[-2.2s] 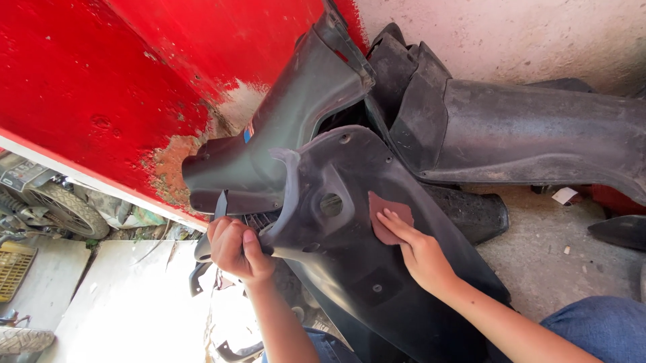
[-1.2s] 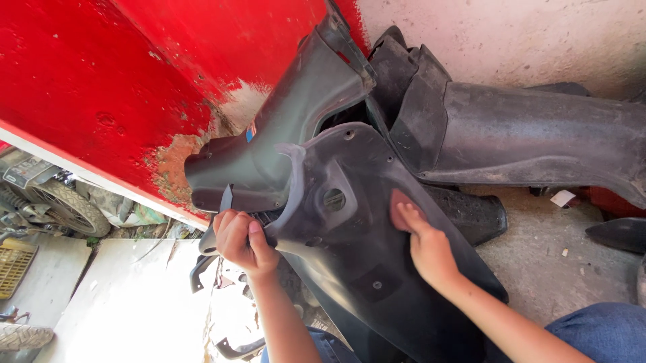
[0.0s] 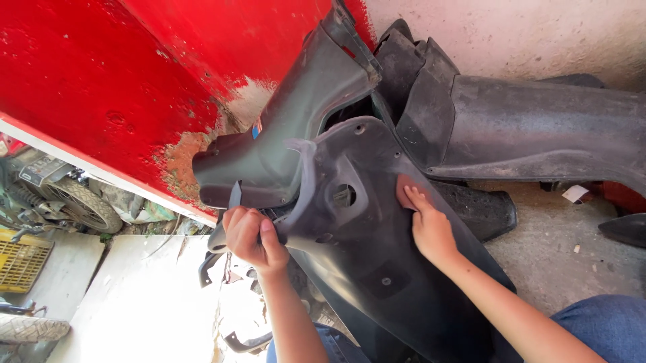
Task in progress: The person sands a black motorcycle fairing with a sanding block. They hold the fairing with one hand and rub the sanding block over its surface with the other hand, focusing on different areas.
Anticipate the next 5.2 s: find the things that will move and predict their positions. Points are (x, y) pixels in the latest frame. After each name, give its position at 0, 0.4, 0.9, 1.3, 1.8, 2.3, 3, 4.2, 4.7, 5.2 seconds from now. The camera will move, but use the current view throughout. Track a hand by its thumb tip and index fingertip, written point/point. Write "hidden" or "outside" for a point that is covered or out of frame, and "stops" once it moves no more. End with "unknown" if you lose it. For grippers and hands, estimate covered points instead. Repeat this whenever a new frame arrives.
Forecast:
reddish-brown sandpaper pad: (411, 193) (414, 190) (407, 191) (403, 190) (425, 206) (414, 221) (424, 211) (417, 194) (392, 189) (386, 191)
left hand: (272, 218)/(268, 226) (275, 222)/(271, 228) (275, 225)/(271, 229) (273, 227)/(269, 230) (271, 226)/(266, 230) (266, 223)/(262, 229) (264, 223)/(261, 228) stops
right hand: (420, 211)/(408, 186) (421, 208)/(410, 184) (418, 208)/(408, 185) (414, 208)/(399, 186) (431, 228)/(421, 200) (426, 245)/(414, 213) (430, 236)/(419, 205) (405, 204)/(412, 194) (391, 198)/(391, 191) (386, 206)/(382, 190)

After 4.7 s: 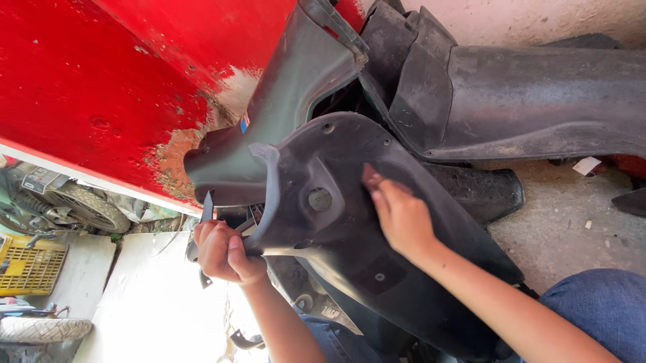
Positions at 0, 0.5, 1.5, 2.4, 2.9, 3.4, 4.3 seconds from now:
reddish-brown sandpaper pad: (381, 183) (373, 186) (404, 192) (435, 169) (409, 190) (391, 185) (366, 192)
left hand: (241, 238)/(241, 238) (240, 238)/(242, 236) (238, 240)/(238, 239) (221, 250)/(226, 248) (228, 247)/(232, 246) stops
right hand: (380, 192)/(380, 184) (374, 202)/(369, 185) (400, 208)/(400, 191) (458, 162)/(445, 151) (401, 208)/(400, 181) (388, 200)/(382, 178) (364, 213)/(354, 184)

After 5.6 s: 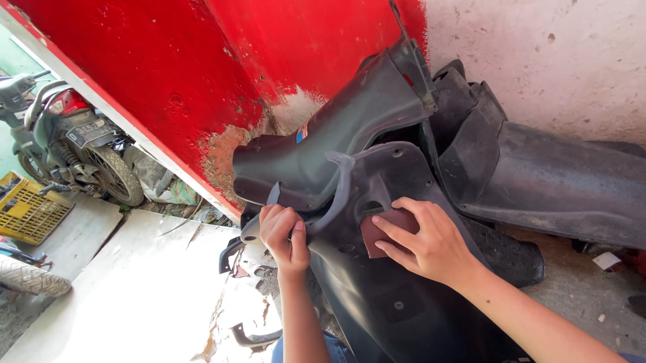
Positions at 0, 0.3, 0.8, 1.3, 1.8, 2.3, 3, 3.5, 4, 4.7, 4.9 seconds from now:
reddish-brown sandpaper pad: (388, 233) (394, 213) (385, 218) (389, 217) (394, 218) (394, 249) (381, 267) (374, 253) (370, 227) (367, 216) (366, 202)
left hand: (305, 222)/(298, 228) (307, 222)/(300, 226) (307, 223)/(300, 227) (307, 222)/(301, 224) (308, 220)/(302, 224) (311, 219)/(303, 223) (313, 216)/(307, 219) (320, 213)/(312, 216) (324, 208)/(318, 213) stops
right hand: (380, 245)/(376, 220) (384, 209)/(386, 183) (375, 235)/(377, 197) (378, 233)/(373, 200) (370, 243)/(369, 205) (382, 280)/(376, 249) (378, 304)/(361, 267) (364, 281)/(348, 251) (364, 249)/(346, 230) (357, 242)/(349, 215) (355, 229)/(359, 186)

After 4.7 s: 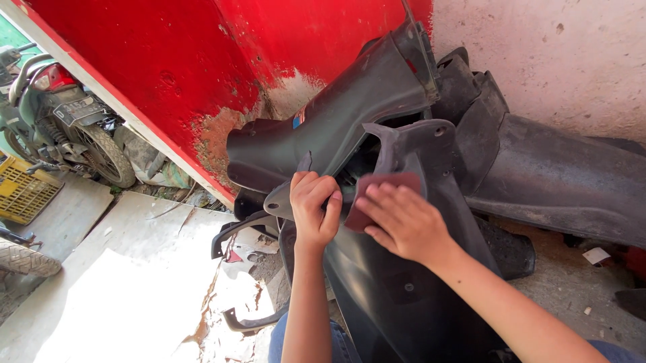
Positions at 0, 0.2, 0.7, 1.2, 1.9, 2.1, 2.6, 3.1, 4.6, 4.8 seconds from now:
black plastic motorcycle leg shield fairing: (412, 252) (412, 251) (413, 253) (414, 254) (407, 248) (405, 250) (395, 251) (389, 170) (402, 209) (397, 205)
reddish-brown sandpaper pad: (381, 201) (384, 186) (384, 204) (383, 203) (483, 193) (480, 209) (485, 249) (511, 204) (511, 228) (506, 237)
left hand: (341, 193)/(333, 197) (342, 193)/(333, 197) (342, 194)/(334, 198) (343, 193)/(336, 197) (292, 225)/(276, 222) (327, 245)/(314, 240) (338, 280)/(321, 294) (317, 231)/(297, 230) (334, 66)/(304, 78) (315, 70)/(288, 83)
right hand: (368, 227)/(362, 199) (372, 213)/(378, 168) (355, 240)/(355, 191) (366, 217)/(368, 180) (497, 172)/(482, 180) (461, 210)/(472, 205) (468, 246)/(476, 261) (488, 199)/(496, 218) (489, 228)/(496, 239) (482, 239)/(493, 244)

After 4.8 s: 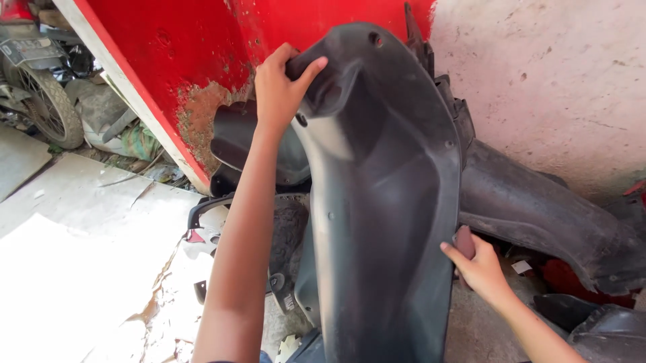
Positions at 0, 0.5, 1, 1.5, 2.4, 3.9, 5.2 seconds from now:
black plastic motorcycle leg shield fairing: (382, 202) (383, 218) (387, 204) (399, 203) (429, 217) (444, 216) (441, 215)
reddish-brown sandpaper pad: (463, 244) (496, 248) (428, 165) (424, 218) (416, 194) (401, 154) (413, 185)
left hand: (324, 62)/(294, 71) (365, 88)/(327, 91) (363, 96)/(336, 88) (361, 99)/(336, 90) (341, 92)/(325, 87) (340, 104)/(323, 97) (339, 106)/(312, 92)
right hand: (444, 244)/(452, 250) (487, 244)/(481, 232) (444, 191)/(451, 190) (416, 241)/(415, 214) (399, 214)/(414, 171) (388, 174)/(412, 127) (389, 208)/(424, 156)

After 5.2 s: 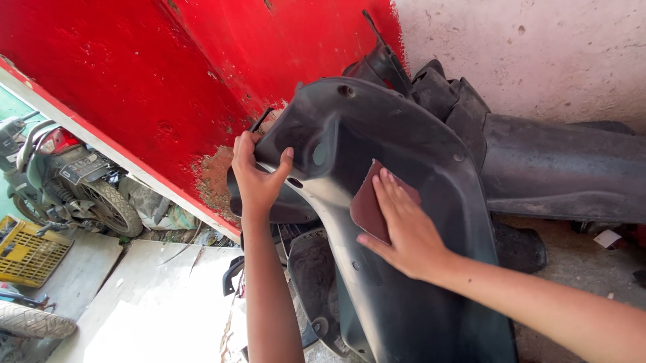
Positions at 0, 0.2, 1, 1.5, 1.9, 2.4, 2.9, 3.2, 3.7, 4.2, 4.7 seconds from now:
black plastic motorcycle leg shield fairing: (401, 232) (401, 231) (394, 230) (391, 229) (385, 231) (385, 232) (383, 232) (382, 232) (380, 234) (374, 232) (373, 231)
reddish-brown sandpaper pad: (382, 202) (391, 187) (418, 183) (419, 195) (422, 195) (411, 194) (419, 198) (426, 190) (425, 184) (427, 148) (430, 144)
right hand: (363, 231)/(385, 170) (375, 220)/(392, 170) (406, 216)/(416, 176) (414, 215)/(428, 179) (407, 222)/(424, 187) (407, 216)/(416, 179) (411, 219)/(423, 174) (414, 220)/(413, 177) (414, 177)/(409, 148) (433, 147)/(441, 133) (438, 160)/(408, 149)

